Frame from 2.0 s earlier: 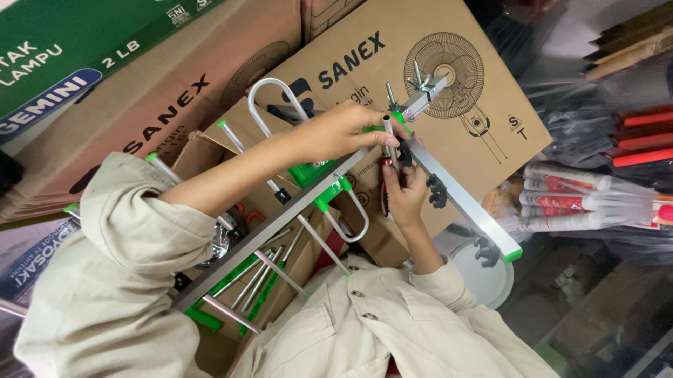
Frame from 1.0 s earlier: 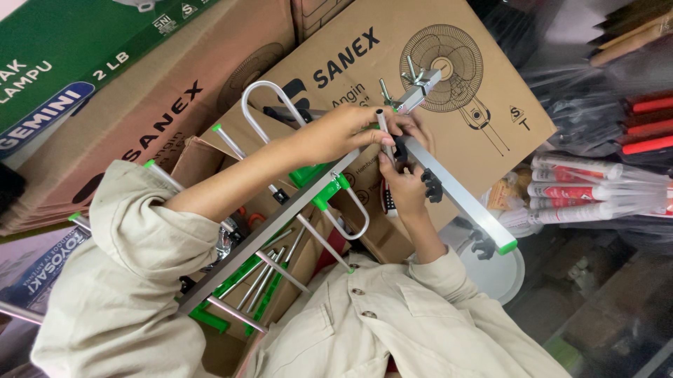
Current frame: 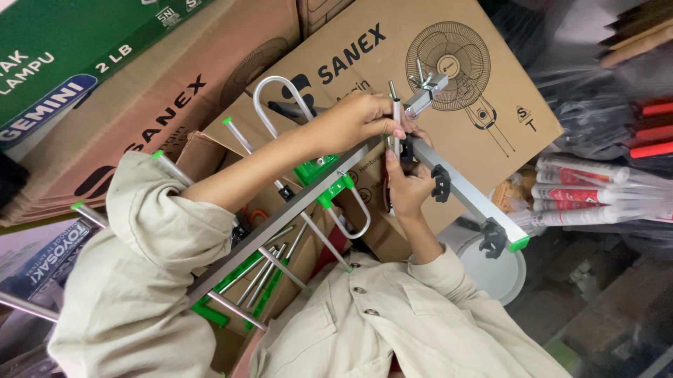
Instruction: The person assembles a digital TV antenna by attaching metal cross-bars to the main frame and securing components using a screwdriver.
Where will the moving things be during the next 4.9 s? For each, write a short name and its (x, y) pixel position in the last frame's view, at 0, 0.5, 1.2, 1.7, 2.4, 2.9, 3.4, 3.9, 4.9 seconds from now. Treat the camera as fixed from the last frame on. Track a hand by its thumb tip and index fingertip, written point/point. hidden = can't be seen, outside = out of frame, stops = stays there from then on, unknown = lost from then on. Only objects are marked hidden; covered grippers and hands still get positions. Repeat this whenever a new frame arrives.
short hollow metal tube: (397, 129) (399, 127) (389, 134) (385, 139) (384, 140) (385, 143) (384, 145) (384, 141) (387, 155)
left hand: (404, 133)/(408, 126) (407, 130)/(410, 125) (395, 137)/(404, 136) (391, 148)/(402, 141) (388, 147)/(397, 142) (388, 148)/(399, 140) (386, 150)/(398, 137) (386, 146)/(396, 138) (387, 152)/(401, 140)
right hand: (390, 152)/(412, 131) (391, 152)/(413, 131) (381, 161)/(386, 160) (381, 165)/(405, 130) (380, 164)/(396, 141) (384, 161)/(403, 133) (385, 158)/(404, 125) (385, 157)/(403, 126) (385, 174)/(413, 147)

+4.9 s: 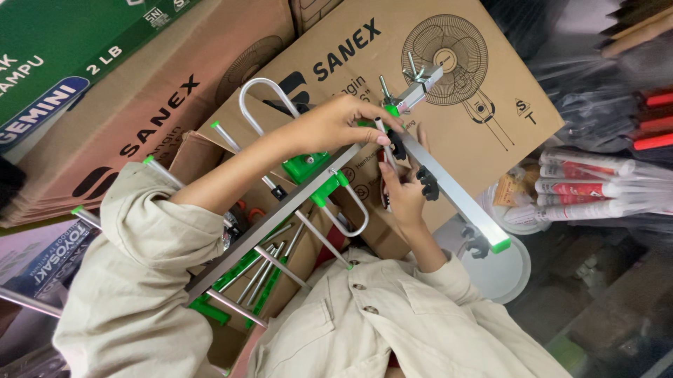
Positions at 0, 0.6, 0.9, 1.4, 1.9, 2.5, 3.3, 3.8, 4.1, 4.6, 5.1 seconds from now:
short hollow metal tube: (387, 147) (406, 177) (409, 176) (409, 176) (408, 177) (404, 190) (389, 151) (387, 146) (386, 142) stops
left hand: (386, 143)/(400, 131) (377, 163)/(409, 116) (378, 154)/(411, 116) (374, 150)/(409, 117) (372, 147)/(407, 117) (371, 135)/(410, 101) (388, 144)/(398, 132) (391, 137)/(395, 130) (391, 132)/(395, 132) (385, 146)/(397, 136) (383, 144)/(393, 134)
right hand: (385, 167)/(414, 140) (404, 185)/(407, 175) (407, 186)/(409, 175) (408, 189)/(410, 179) (410, 192)/(401, 189) (404, 193)/(401, 187) (387, 167)/(395, 148) (377, 155)/(407, 123) (379, 154)/(404, 122) (375, 147)/(400, 115) (379, 142)/(396, 121)

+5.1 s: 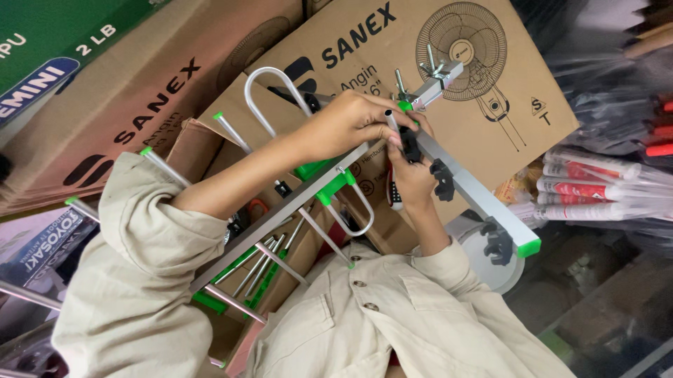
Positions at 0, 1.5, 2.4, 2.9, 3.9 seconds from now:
short hollow metal tube: (395, 134) (403, 149) (398, 137) (399, 135) (407, 131)
left hand: (396, 140)/(406, 129) (399, 150)/(419, 132) (400, 135)/(416, 120) (401, 136)/(412, 127) (407, 132)/(414, 122)
right hand: (390, 136)/(408, 115) (393, 154)/(424, 123) (392, 149)/(418, 119) (394, 150)/(420, 122) (399, 144)/(424, 120)

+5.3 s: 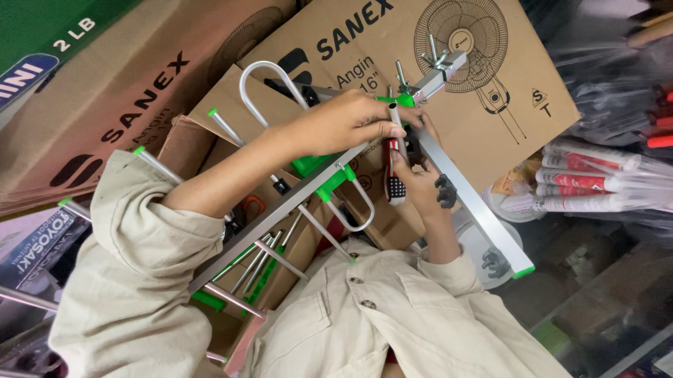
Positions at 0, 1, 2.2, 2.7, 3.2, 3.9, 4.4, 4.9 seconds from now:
silver and green TV antenna: (325, 174) (327, 174) (332, 176) (329, 175) (310, 157) (312, 133) (316, 125) (324, 125)
short hollow metal tube: (399, 132) (399, 135) (416, 170) (417, 174) (418, 161) (422, 132) (427, 133) (437, 124)
left hand: (400, 133)/(416, 123) (399, 135)/(411, 129) (396, 149)/(421, 107) (390, 128)/(425, 102) (402, 115)/(435, 80) (395, 89)/(413, 54) (366, 101)/(381, 54) (395, 95)/(385, 62)
right hand: (394, 153)/(422, 114) (398, 151)/(422, 113) (410, 179)/(409, 172) (413, 182)/(415, 175) (413, 164)/(415, 151) (421, 147)/(431, 123) (427, 149)/(435, 125) (439, 148)/(449, 140)

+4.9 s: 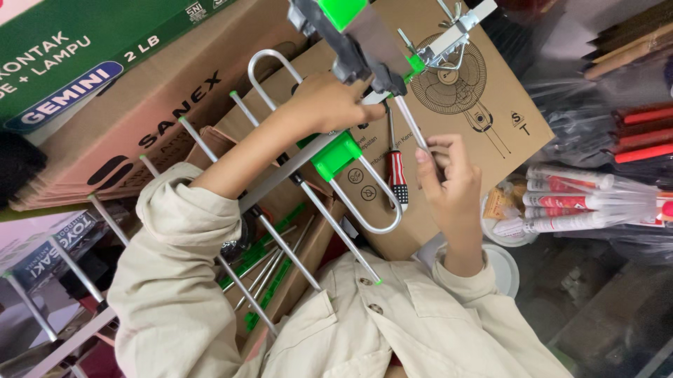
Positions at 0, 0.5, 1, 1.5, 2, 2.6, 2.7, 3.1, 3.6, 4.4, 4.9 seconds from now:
silver and green TV antenna: (321, 142) (327, 147) (326, 146) (328, 148) (327, 151) (327, 155) (328, 153) (329, 155) stops
short hollow metal tube: (416, 132) (424, 141) (421, 151) (431, 166) (441, 170) (433, 166) (425, 154) (434, 159) (432, 164) hidden hidden
left hand: (380, 113)/(371, 89) (376, 105)/(385, 72) (368, 115)/(403, 66) (378, 96)/(406, 73) (380, 100)/(407, 74) (379, 113)/(400, 81) (375, 111)/(394, 82) (371, 115)/(390, 92) (380, 118)/(407, 84) (387, 115)/(413, 86) (384, 120)/(415, 87)
right hand: (420, 152)/(428, 145) (433, 164)/(429, 159) (432, 173)/(419, 182) (435, 178)/(427, 178) (451, 166)/(441, 183) (441, 173)/(425, 178) (435, 176)/(422, 178) (450, 169)/(436, 184) (450, 171)/(441, 187) (442, 183)/(435, 179) (444, 177)/(435, 177)

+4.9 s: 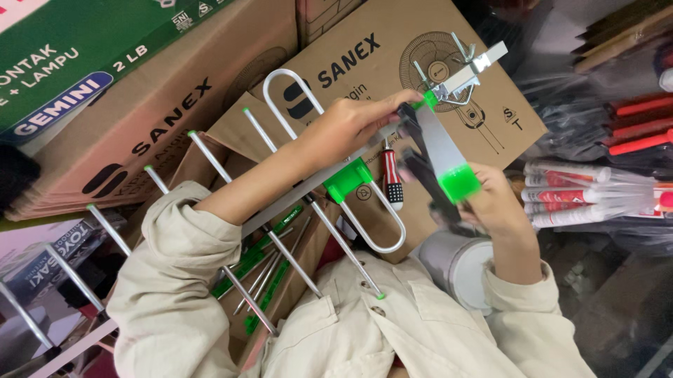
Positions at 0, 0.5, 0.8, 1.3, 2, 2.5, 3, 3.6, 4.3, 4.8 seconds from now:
left hand: (387, 125)/(417, 91) (387, 132)/(419, 95) (390, 130)/(422, 95) (395, 136)/(427, 104) (407, 148)/(435, 101) (406, 145)/(436, 94) (403, 140)/(433, 93) (402, 142)/(440, 84) (404, 138)/(433, 80) (405, 140)/(431, 82)
right hand: (448, 179)/(439, 179) (438, 174)/(430, 165) (443, 173)/(433, 166) (437, 181)/(441, 164) (463, 180)/(434, 179) (448, 188)/(444, 177) (445, 194)/(452, 181) (452, 200)/(456, 189) (451, 189)/(447, 181) (447, 196)/(448, 186)

